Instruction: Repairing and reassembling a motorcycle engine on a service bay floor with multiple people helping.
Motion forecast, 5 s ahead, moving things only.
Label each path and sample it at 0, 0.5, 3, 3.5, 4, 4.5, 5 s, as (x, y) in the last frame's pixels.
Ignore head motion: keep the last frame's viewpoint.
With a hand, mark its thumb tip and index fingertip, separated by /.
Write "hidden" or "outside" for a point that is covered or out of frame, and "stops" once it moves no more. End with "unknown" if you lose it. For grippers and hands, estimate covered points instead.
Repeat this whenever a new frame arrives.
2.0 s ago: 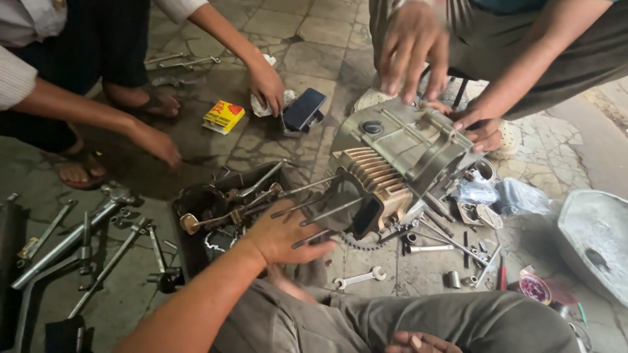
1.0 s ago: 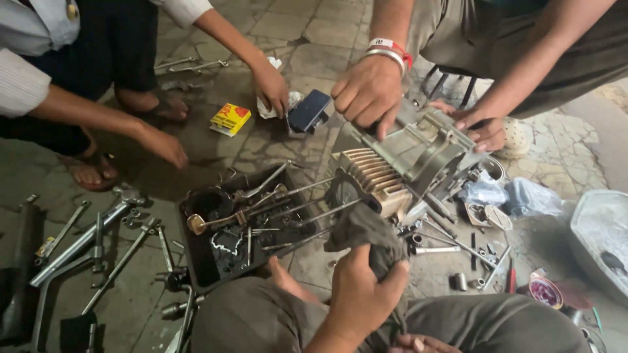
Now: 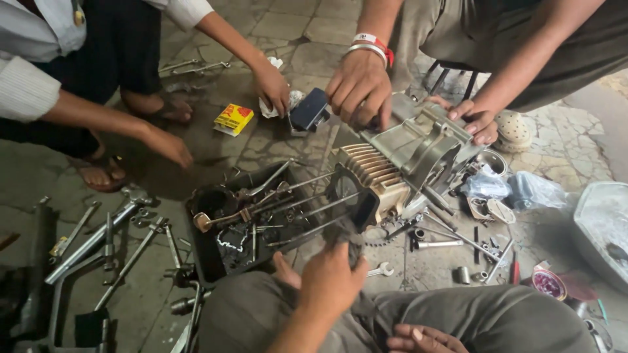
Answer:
dark grey rag: (343, 240) (367, 249) (398, 319) outside outside hidden hidden
small open-ended steel wrench: (376, 272) (376, 272) (376, 272) (376, 272) (376, 272) (376, 272) (381, 251)
left hand: (362, 258)/(347, 246) (397, 267)/(370, 263) unknown
right hand: (416, 331)/(400, 329) (414, 330)/(399, 329) (426, 317)/(417, 303) outside/(619, 325) outside (555, 322)/(557, 308) (435, 317)/(439, 315)

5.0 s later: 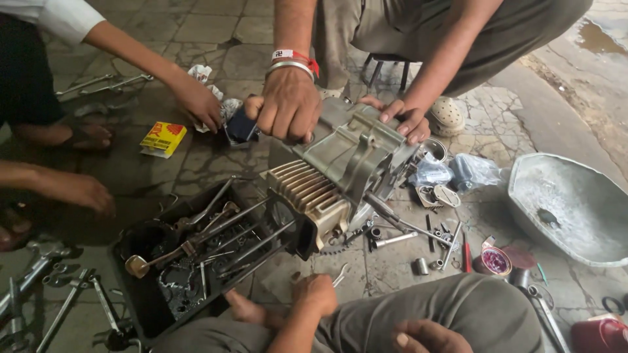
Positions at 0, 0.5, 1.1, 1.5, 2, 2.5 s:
small open-ended steel wrench: (337, 279) (404, 253) (398, 245) (421, 231) (422, 213) (417, 211)
left hand: (326, 295)/(327, 292) (351, 301)/(343, 303) (282, 243)/(269, 216) (289, 238)/(279, 222) (286, 237)/(275, 214) (283, 232)/(280, 215)
right hand: (401, 334)/(405, 328) (398, 252)/(389, 257) (400, 226)/(391, 236) (409, 212)/(404, 229) (412, 201)/(409, 226) (415, 200)/(409, 225)

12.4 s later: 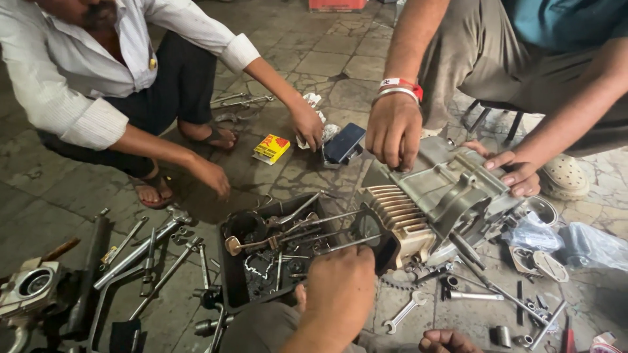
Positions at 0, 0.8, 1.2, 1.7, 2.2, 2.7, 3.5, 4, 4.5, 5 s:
left hand: (363, 271)/(363, 267) (372, 260)/(368, 259) (377, 258)/(368, 256) (370, 270)/(371, 263) outside/(407, 350) (353, 346)/(350, 336) (306, 224)/(305, 215) (345, 212)/(334, 210) (362, 207)/(357, 202) (368, 205)/(361, 199)
right hand: (433, 343)/(433, 337) (431, 339)/(431, 333) (428, 339)/(429, 334) (424, 342)/(424, 336) (422, 352)/(417, 348) (413, 348)/(405, 344) (420, 344)/(414, 337) (417, 344)/(410, 337) stops

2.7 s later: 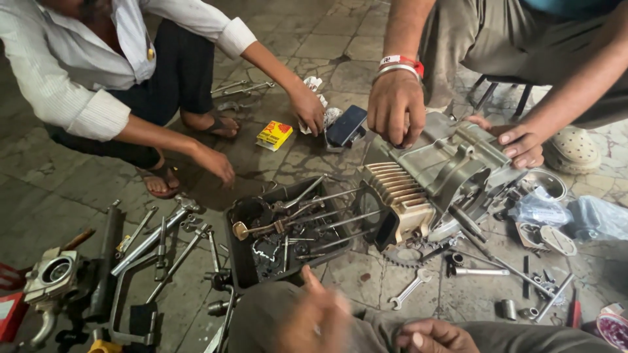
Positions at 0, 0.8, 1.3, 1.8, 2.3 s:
left hand: (355, 332)/(352, 323) (304, 212)/(303, 204) (343, 200)/(333, 198) (362, 195)/(357, 190) (367, 193)/(360, 187)

